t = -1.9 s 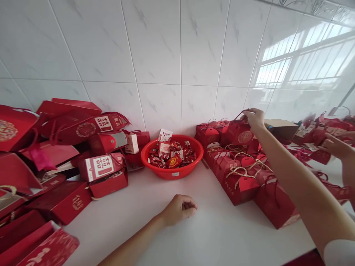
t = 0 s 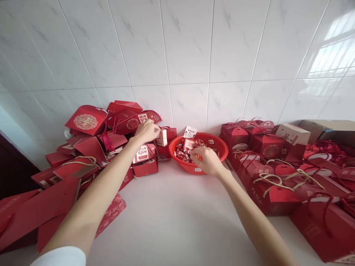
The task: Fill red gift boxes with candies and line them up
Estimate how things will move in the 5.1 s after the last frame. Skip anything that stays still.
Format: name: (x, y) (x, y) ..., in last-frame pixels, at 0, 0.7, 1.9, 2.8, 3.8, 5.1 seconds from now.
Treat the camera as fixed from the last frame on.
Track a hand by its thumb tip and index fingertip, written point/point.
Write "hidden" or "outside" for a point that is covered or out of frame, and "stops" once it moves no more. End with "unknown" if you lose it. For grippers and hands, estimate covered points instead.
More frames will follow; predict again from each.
red gift box with gold emblem: (128, 124) (178, 162) (196, 198) (201, 195) stops
left hand: (159, 132)/(161, 134) (182, 141)/(181, 138) (176, 200)/(195, 178) (187, 147)/(188, 143) (190, 142)/(195, 140) (197, 141)/(200, 141)
right hand: (193, 156)/(192, 160) (199, 142)/(192, 131) (213, 191)/(203, 182) (209, 141)/(210, 143) (207, 145)/(207, 147) (210, 138)/(212, 140)

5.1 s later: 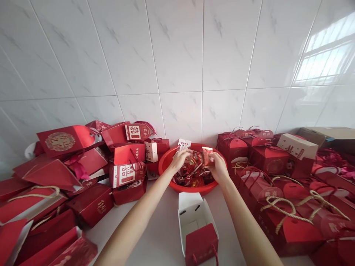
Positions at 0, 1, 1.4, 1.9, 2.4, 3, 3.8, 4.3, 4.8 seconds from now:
red and gold candy packet: (207, 157) (207, 158) (214, 156) (213, 157) (211, 156) (205, 161) (220, 167) (194, 192) (191, 191)
small red candy packet: hidden hidden hidden hidden (185, 164) (186, 162) (191, 207) (194, 233) (194, 233)
left hand: (192, 156)/(196, 156) (193, 157)/(197, 155) (186, 154)/(191, 155) (190, 174)/(190, 170) (191, 164)/(188, 165) (189, 161)/(191, 163) (191, 197)/(196, 191) (185, 238)/(173, 226) (193, 253)/(196, 217)
right hand: (207, 154)/(209, 156) (206, 152)/(204, 150) (211, 152)/(212, 149) (210, 151)/(210, 149) (209, 151)/(209, 150) (202, 155)/(201, 154) (214, 153)/(216, 159) (186, 180)/(193, 187) (183, 187)/(192, 192)

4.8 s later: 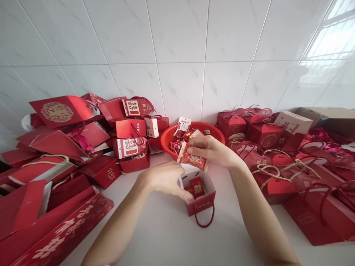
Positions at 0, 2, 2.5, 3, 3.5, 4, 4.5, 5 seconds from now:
red gift box with gold emblem: (198, 192) (200, 200) (201, 200) (203, 197) (202, 197) (201, 197) (198, 195) (198, 195)
red and gold candy packet: (192, 154) (195, 192) hidden hidden hidden hidden hidden hidden
left hand: (193, 200)/(195, 179) (189, 200)/(175, 199) (200, 209)/(194, 196) (207, 200)/(209, 186) unknown
right hand: (185, 151)/(193, 156) (209, 192)/(207, 181) (210, 180)/(206, 169) (208, 169)/(203, 168) (207, 169)/(203, 168) (207, 175)/(202, 177) (210, 173)/(209, 169) (212, 184)/(208, 172)

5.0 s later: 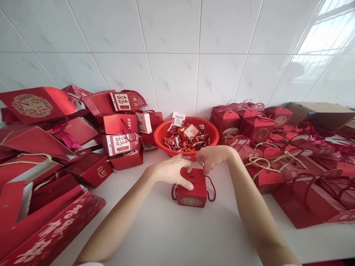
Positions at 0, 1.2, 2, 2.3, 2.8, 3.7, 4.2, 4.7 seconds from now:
red gift box with gold emblem: (192, 189) (194, 179) (199, 182) (200, 183) (196, 178) (199, 165) (202, 161) (281, 100)
left hand: (193, 189)/(187, 176) (190, 178)/(181, 175) (181, 177)/(181, 173) (183, 168)/(186, 165) (196, 150)/(198, 137) (194, 151)/(187, 132) (199, 152)/(195, 141) (221, 190)/(223, 191)
right hand: (205, 179)/(202, 167) (194, 162)/(192, 153) (195, 167)/(193, 162) (196, 174)/(192, 169) (196, 143)/(201, 139) (194, 132)/(198, 128) (196, 126)/(202, 123) (303, 57)/(309, 49)

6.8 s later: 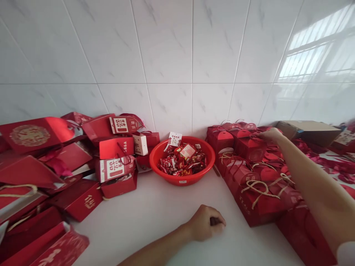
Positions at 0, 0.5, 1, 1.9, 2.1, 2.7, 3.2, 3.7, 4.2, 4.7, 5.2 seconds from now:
red gift box with cord handles: (116, 148) (116, 148) (114, 150) (197, 235) (193, 208) (188, 214) (185, 228) (181, 227) (187, 219) (190, 214) (186, 220)
left hand: (221, 230)/(227, 229) (216, 226)/(220, 221) (105, 150)/(104, 145) (201, 217)/(202, 221) (204, 222)/(206, 227) (180, 208)/(172, 227) (182, 212)/(184, 223) (189, 241)/(181, 200) (195, 229)/(188, 197) (199, 226)/(192, 196) (191, 189)/(190, 188)
right hand: (255, 136)/(261, 134) (207, 118)/(213, 121) (188, 168)/(192, 170) (187, 195)/(202, 192) (202, 198)/(201, 195) (200, 193)/(196, 193) (193, 195)/(187, 197) (189, 232)/(177, 197) (194, 223)/(188, 197) (202, 197)/(189, 195) (195, 162)/(192, 161)

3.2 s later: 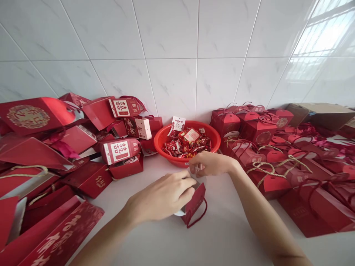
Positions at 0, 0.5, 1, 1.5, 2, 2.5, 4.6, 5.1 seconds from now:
red gift box with cord handles: (192, 202) (189, 202) (193, 195) (196, 191) (193, 197) (190, 193) stops
red and white candy packet: hidden hidden hidden hidden hidden (195, 137) (203, 128) (205, 127)
left hand: (191, 189)/(192, 199) (197, 213)/(188, 179) (202, 204)/(194, 177) (205, 201)/(198, 176) (198, 169)/(196, 168) (187, 137)/(187, 139) unknown
right hand: (199, 174)/(193, 177) (197, 206)/(184, 176) (201, 198)/(194, 177) (209, 176)/(195, 174) (201, 145)/(197, 144) (195, 137)/(193, 140) (201, 128)/(203, 125) (202, 127)/(204, 124)

